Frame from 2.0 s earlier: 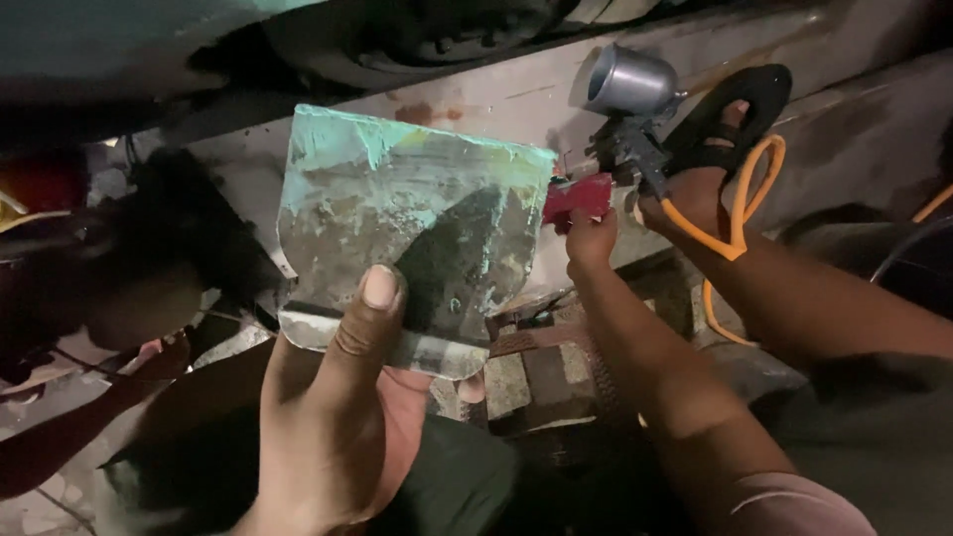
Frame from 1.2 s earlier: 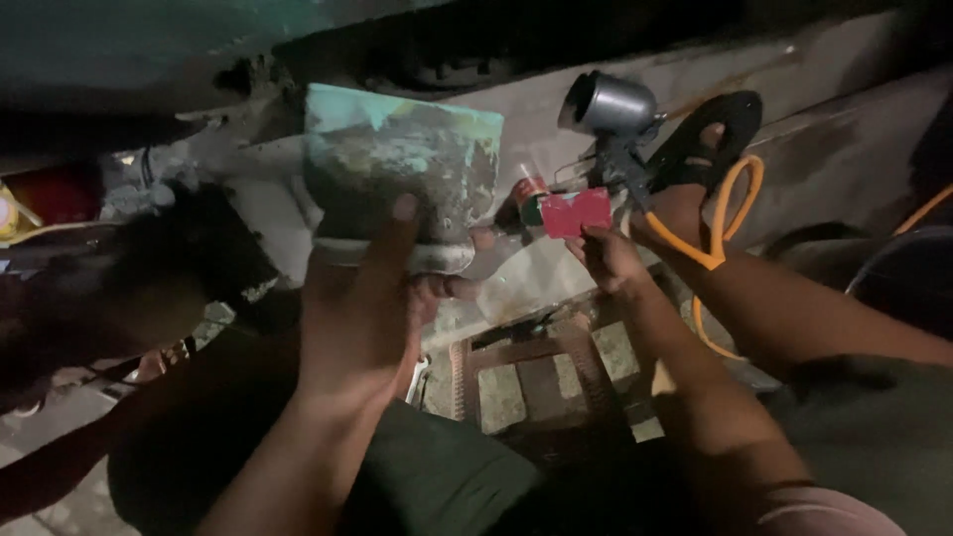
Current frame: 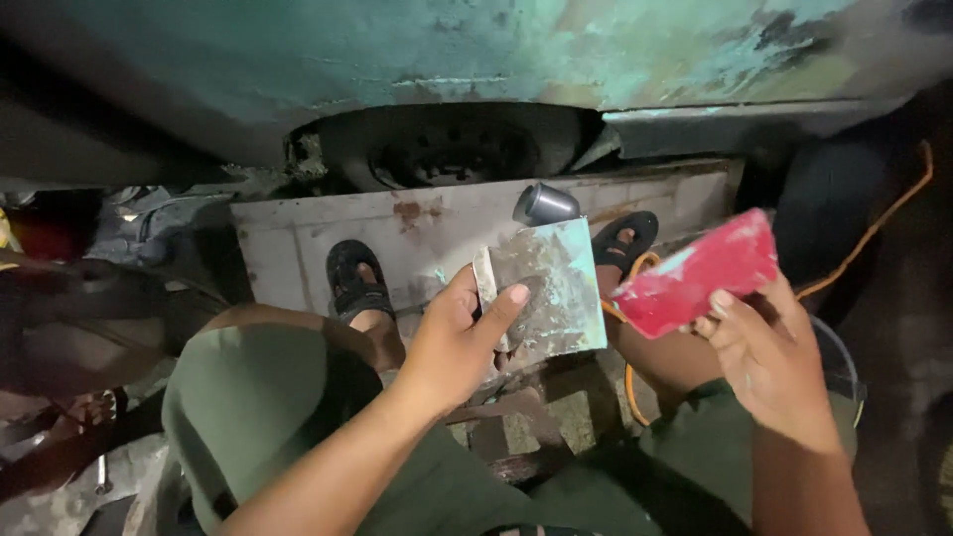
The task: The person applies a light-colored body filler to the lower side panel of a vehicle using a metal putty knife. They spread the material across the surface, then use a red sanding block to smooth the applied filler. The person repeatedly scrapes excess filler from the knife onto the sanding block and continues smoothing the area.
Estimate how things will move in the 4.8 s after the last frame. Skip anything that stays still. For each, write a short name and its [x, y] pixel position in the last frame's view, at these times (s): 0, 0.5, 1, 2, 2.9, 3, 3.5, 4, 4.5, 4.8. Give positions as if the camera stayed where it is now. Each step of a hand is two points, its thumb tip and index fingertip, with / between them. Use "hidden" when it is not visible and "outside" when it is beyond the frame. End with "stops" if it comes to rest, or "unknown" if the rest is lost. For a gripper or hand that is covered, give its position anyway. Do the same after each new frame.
metal putty knife: [543, 290] [554, 298] [544, 278] [580, 289] [559, 290] [553, 276] [572, 303] [559, 275] [565, 305] [571, 288]
red plastic spreader: [695, 274] [663, 336] [698, 300] [639, 292] [659, 326] [655, 330] [629, 305] [678, 294] [644, 316] [665, 320]
left hand: [518, 288]/[523, 275] [528, 282]/[535, 265] [522, 285]/[511, 283] [531, 309]/[575, 289] [512, 286]/[515, 294] [515, 277]/[514, 296] [557, 319]/[576, 299] [535, 298]/[547, 285] [553, 305]/[556, 312] [543, 285]/[551, 293]
right hand: [722, 296]/[725, 272] [660, 367]/[678, 325] [706, 321]/[708, 306] [642, 298]/[653, 306] [671, 359]/[648, 317] [671, 354]/[654, 323] [635, 313]/[646, 323] [689, 312]/[698, 312] [669, 349]/[634, 323] [655, 360]/[658, 318]

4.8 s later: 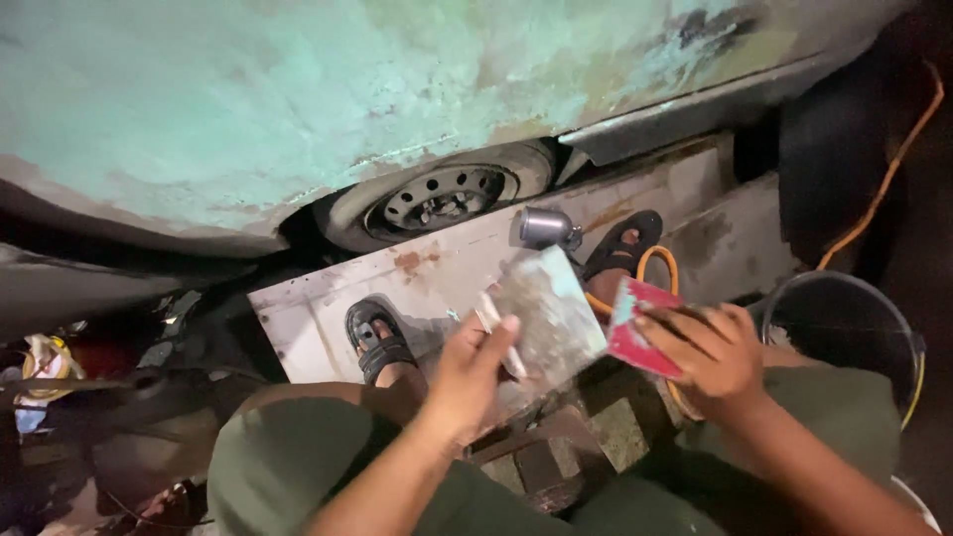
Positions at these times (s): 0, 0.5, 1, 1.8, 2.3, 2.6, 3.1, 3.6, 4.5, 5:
metal putty knife: [543, 319] [573, 318] [566, 310] [525, 297] [561, 304] [551, 302] [503, 233] [508, 222] [502, 222] [432, 192]
red plastic spreader: [649, 328] [630, 302] [659, 300] [667, 311] [646, 297] [742, 207] [730, 61] [719, 77] [719, 88] [762, 95]
left hand: [515, 323]/[529, 326] [542, 357]/[565, 315] [539, 349]/[560, 316] [500, 329]/[485, 362] [512, 357]/[562, 314] [534, 325]/[527, 313] [482, 243]/[481, 241] [486, 234]/[488, 229] [480, 234]/[476, 231] [410, 202]/[419, 204]
right hand: [649, 369]/[643, 326] [638, 312]/[648, 327] [673, 313]/[682, 316] [675, 328]/[674, 312] [655, 302]/[655, 295] [755, 226]/[751, 215] [736, 63]/[732, 61] [724, 73]/[721, 70] [726, 84]/[718, 80] [772, 101]/[772, 97]

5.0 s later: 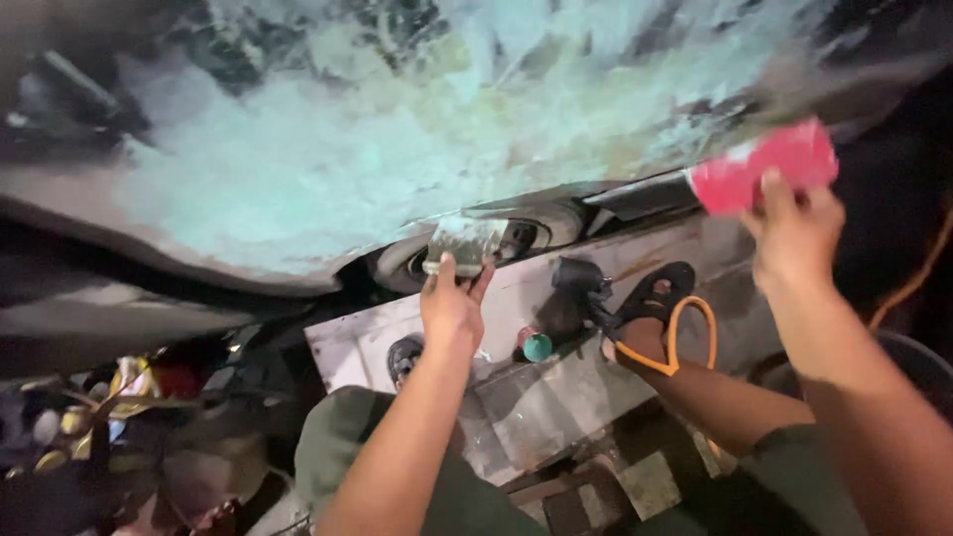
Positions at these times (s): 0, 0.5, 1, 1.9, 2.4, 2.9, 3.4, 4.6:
metal putty knife: [463, 246] [441, 238] [396, 210] [379, 279] [359, 280] [364, 273] [376, 270] [470, 231]
red plastic spreader: [762, 167] [692, 266] [508, 234] [476, 234] [469, 230] [463, 196] [512, 190] [649, 211]
left hand: [443, 254]/[451, 256] [429, 233]/[436, 236] [370, 212]/[388, 219] [364, 303]/[383, 310] [348, 303]/[371, 302] [353, 297]/[371, 297] [368, 286]/[382, 289] [454, 234]/[459, 239]
right hand: [771, 172]/[773, 168] [696, 272]/[695, 272] [511, 239]/[521, 236] [473, 232]/[493, 225] [471, 226]/[492, 218] [467, 198]/[479, 189] [506, 192]/[520, 181] [658, 212]/[668, 203]

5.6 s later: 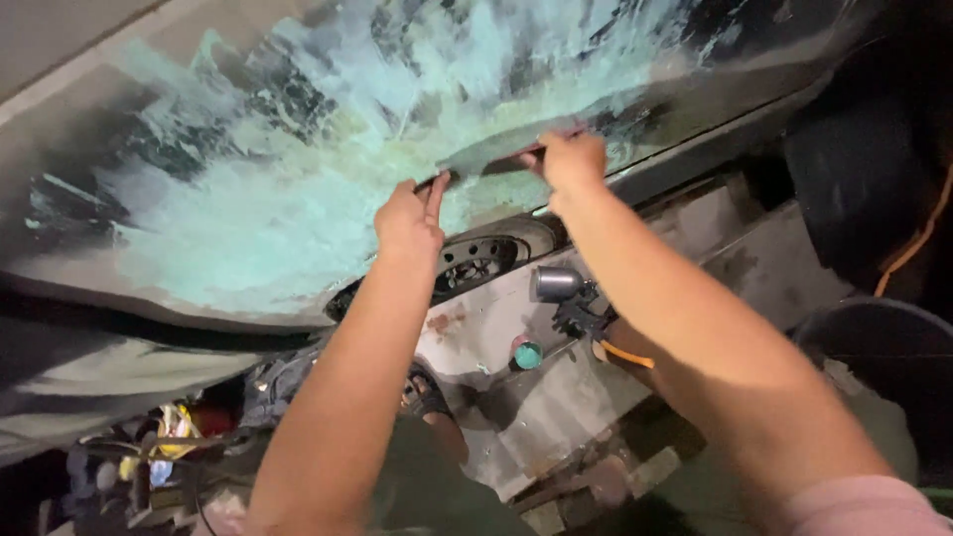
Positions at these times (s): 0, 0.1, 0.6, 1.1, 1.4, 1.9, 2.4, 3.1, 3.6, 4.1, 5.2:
metal putty knife: [432, 182] [423, 156] [415, 221] [372, 224] [461, 303] [455, 342] [507, 360] [494, 404] [456, 365] [509, 388] [526, 388]
red plastic spreader: [548, 143] [558, 85] [496, 191] [526, 164] [554, 259] [590, 326] [580, 351] [547, 409] [597, 394] [573, 416] [558, 360]
left hand: [405, 178]/[420, 183] [396, 172]/[416, 170] [409, 212]/[409, 229] [358, 252]/[361, 249] [449, 335]/[457, 340] [430, 371]/[426, 395] [452, 397]/[489, 368] [473, 412]/[481, 406] [435, 397]/[438, 402] [463, 408]/[499, 393] [494, 402]/[496, 405]
right hand: [543, 131]/[549, 131] [562, 106]/[563, 104] [497, 198]/[501, 202] [526, 167]/[549, 162] [554, 271]/[555, 256] [621, 338]/[596, 332] [585, 361]/[588, 371] [569, 423]/[543, 409] [609, 403]/[603, 389] [582, 433]/[569, 410] [576, 368]/[557, 347]

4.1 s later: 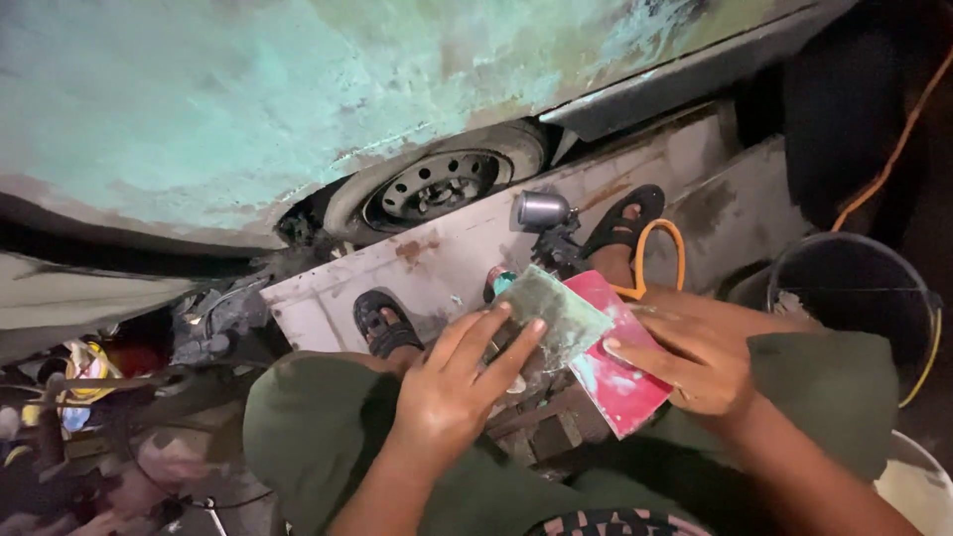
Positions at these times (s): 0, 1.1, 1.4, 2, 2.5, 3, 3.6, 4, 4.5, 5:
metal putty knife: [543, 323] [554, 324] [543, 326] [536, 321] [491, 301] [526, 320] [523, 319] [521, 362] [497, 356] [520, 364]
red plastic spreader: [618, 354] [604, 290] [599, 307] [649, 304] [647, 271] [591, 274] [660, 271] [607, 326] [614, 347] [620, 274]
left hand: [481, 348]/[534, 329] [515, 340]/[515, 344] [514, 338]/[528, 309] [505, 348]/[522, 322] [472, 342]/[479, 339] [519, 357]/[516, 346] [463, 371]/[508, 336] [489, 387]/[515, 368] [462, 372]/[471, 359] [480, 366]/[510, 371]
right hand: [628, 373]/[614, 348] [624, 299]/[608, 274] [616, 330]/[604, 286] [626, 322]/[621, 292] [654, 292]/[652, 285] [600, 296]/[610, 274] [656, 299]/[667, 278] [618, 330]/[621, 304] [625, 360]/[622, 338] [645, 280]/[648, 218]

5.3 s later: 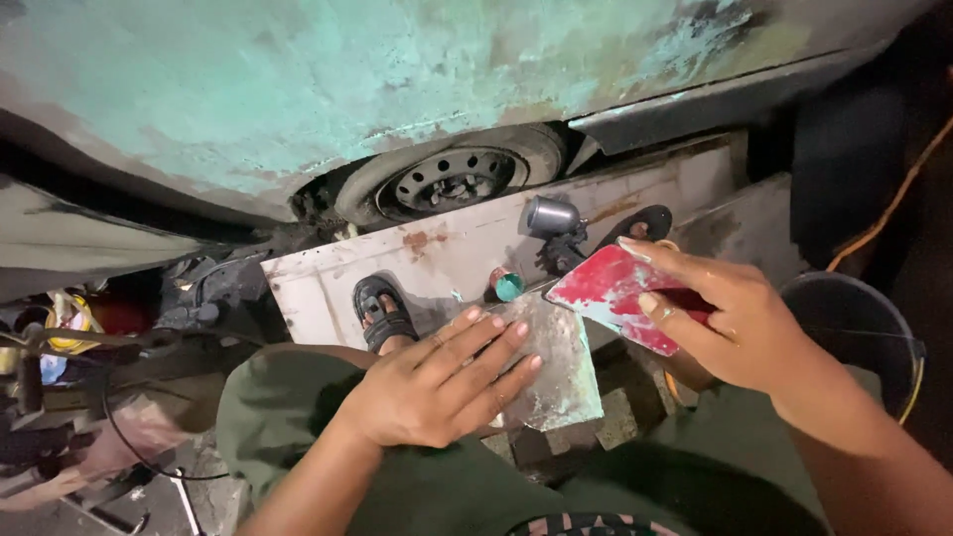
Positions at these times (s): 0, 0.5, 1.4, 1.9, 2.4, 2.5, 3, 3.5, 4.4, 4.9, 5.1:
metal putty knife: [539, 362] [534, 347] [551, 352] [514, 306] [565, 340] [567, 342] [542, 349] [498, 303] [541, 337] [532, 350] [512, 326]
red plastic spreader: [625, 296] [631, 350] [610, 342] [687, 299] [628, 302] [632, 301] [599, 356] [644, 319] [605, 301] [602, 350] [618, 329]
left hand: [516, 390]/[538, 362] [505, 346]/[526, 337] [523, 358]/[508, 364] [490, 340]/[471, 380] [558, 391]/[557, 344] [543, 389]/[555, 350] [515, 351]/[507, 362] [476, 339]/[450, 378] [525, 383]/[529, 347] [501, 345]/[491, 352] [478, 334]/[468, 358]
right hand: [652, 304]/[633, 247] [650, 358]/[641, 300] [641, 359]/[627, 330] [689, 320]/[694, 306] [638, 321]/[636, 301] [642, 321]/[638, 298] [619, 379]/[620, 341] [652, 340]/[650, 328] [617, 319]/[609, 306] [606, 380]/[614, 335] [644, 345]/[635, 325]

